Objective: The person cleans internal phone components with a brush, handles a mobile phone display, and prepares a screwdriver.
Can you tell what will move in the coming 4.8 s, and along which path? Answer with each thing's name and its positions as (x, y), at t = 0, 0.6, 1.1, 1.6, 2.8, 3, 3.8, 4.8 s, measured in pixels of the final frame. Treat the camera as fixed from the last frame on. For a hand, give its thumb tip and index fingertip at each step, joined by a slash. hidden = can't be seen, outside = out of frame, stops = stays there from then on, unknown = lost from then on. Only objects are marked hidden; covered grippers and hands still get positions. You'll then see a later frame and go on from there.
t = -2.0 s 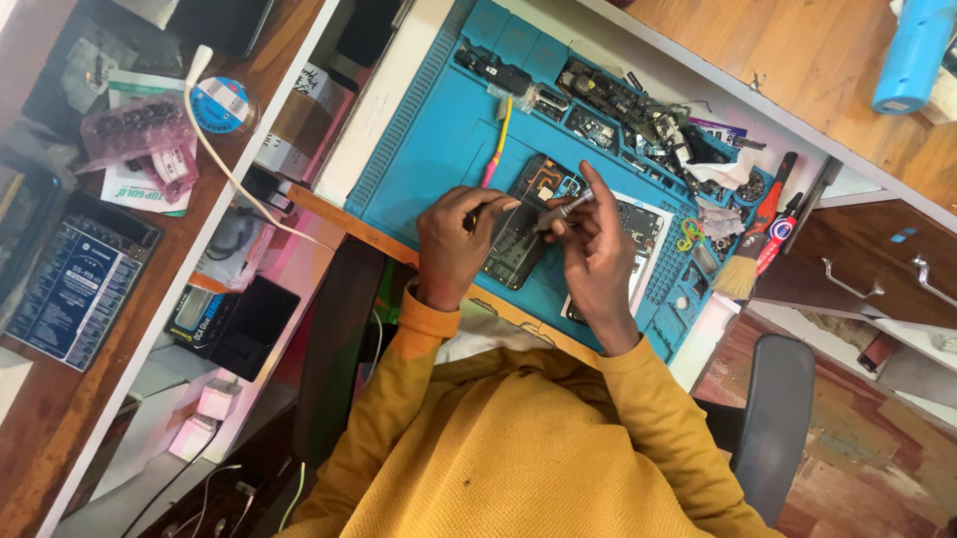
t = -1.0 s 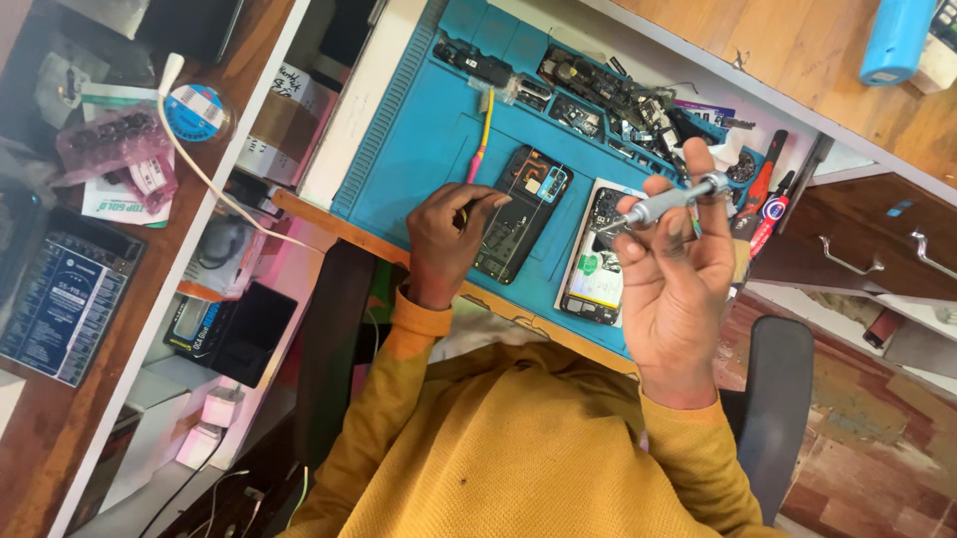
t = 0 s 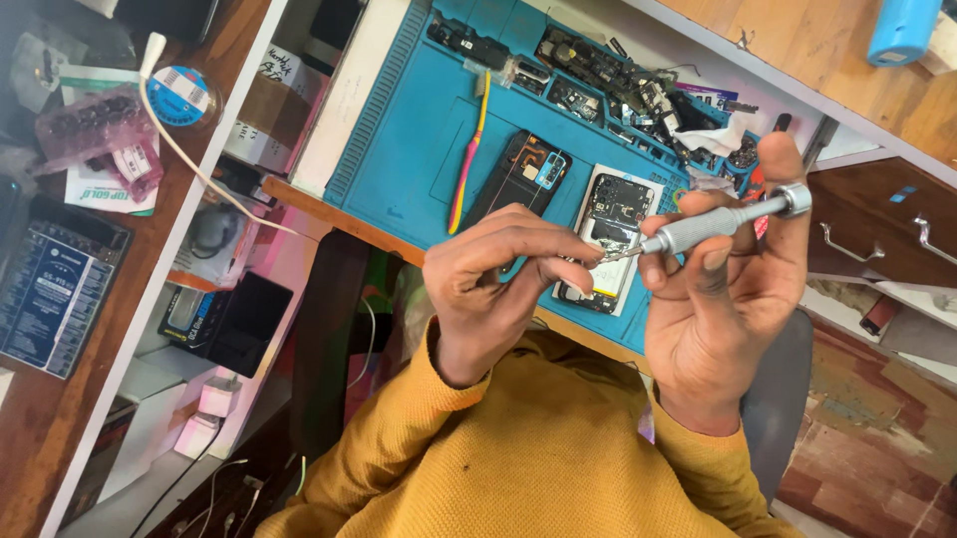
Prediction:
silver precision screwdriver: (718, 223) (718, 234) (717, 273) (718, 282) (713, 278) (713, 277) (743, 263) (849, 144)
tiny metal phone part: (607, 257) (598, 259) (576, 268) (573, 270) (569, 268) (568, 268) hidden hidden
left hand: (560, 253)/(581, 239) (566, 258)/(577, 239) (553, 255)/(561, 238) (549, 260)/(559, 236) (560, 255)/(562, 234) (558, 258)/(560, 235) (536, 237)/(549, 220) (547, 207)/(554, 199)
right hand: (714, 254)/(770, 163) (711, 261)/(763, 187) (703, 296)/(785, 221) (703, 306)/(799, 237) (692, 294)/(792, 233) (693, 296)/(790, 237) (732, 281)/(837, 187) (853, 133)/(856, 133)

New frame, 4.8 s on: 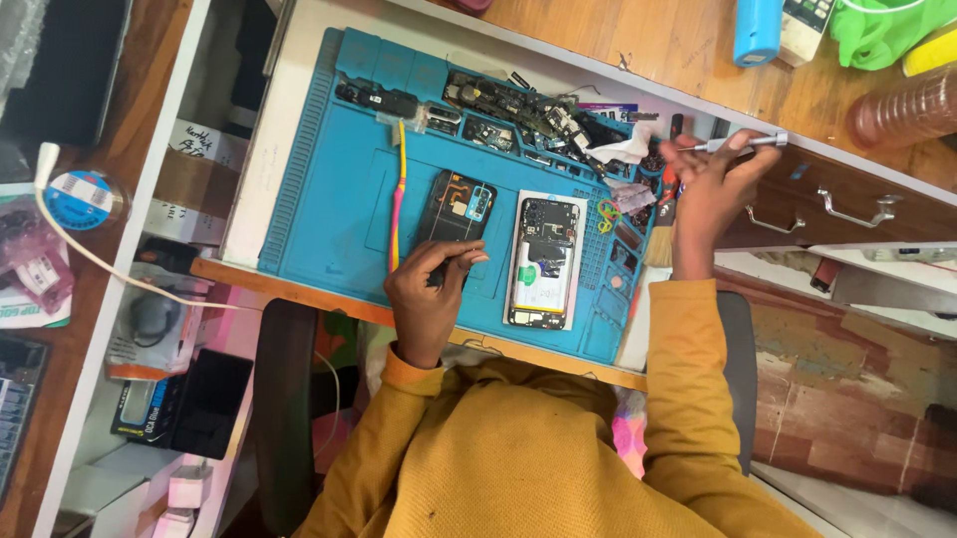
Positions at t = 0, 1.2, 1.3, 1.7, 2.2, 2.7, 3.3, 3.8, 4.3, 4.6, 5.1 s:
silver precision screwdriver: (739, 142) (681, 152) (679, 152) (695, 157) (603, 211) (554, 235) (548, 273) (506, 248) (480, 243) (522, 228) (557, 240)
tiny metal phone part: hidden hidden hidden hidden hidden (511, 263) (494, 298) hidden hidden hidden (491, 278)
left hand: (471, 249)/(476, 240) (470, 247)/(471, 238) (469, 247)/(470, 239) (470, 248)/(469, 240) (490, 253)/(492, 238) (493, 267)/(492, 252) (477, 294)/(474, 284) (397, 262)/(402, 248) (385, 248)/(382, 241) (429, 256)/(428, 250) (475, 272)/(475, 267)
right hand: (739, 133)/(743, 131) (663, 159)/(667, 149) (662, 158)/(666, 150) (666, 151)/(674, 155) (592, 230)/(579, 223) (531, 255)/(521, 248) (510, 298)/(511, 290) (478, 256)/(482, 246) (466, 246)/(470, 238) (521, 235)/(535, 193) (554, 251)/(603, 182)

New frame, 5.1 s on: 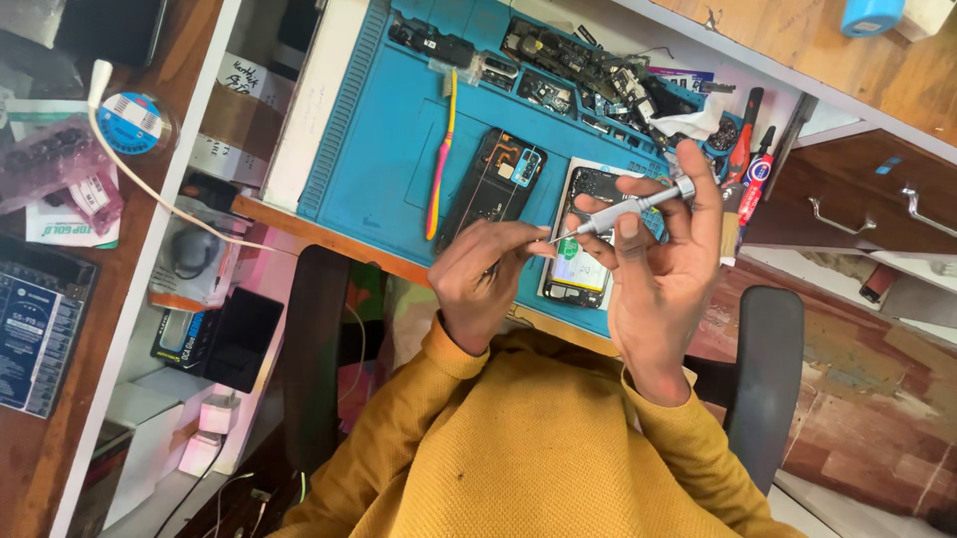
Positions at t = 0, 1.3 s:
silver precision screwdriver: (628, 208) (694, 180)
left hand: (529, 234)/(533, 228) (550, 243)/(556, 237)
right hand: (625, 218)/(688, 148) (709, 175)/(743, 140)

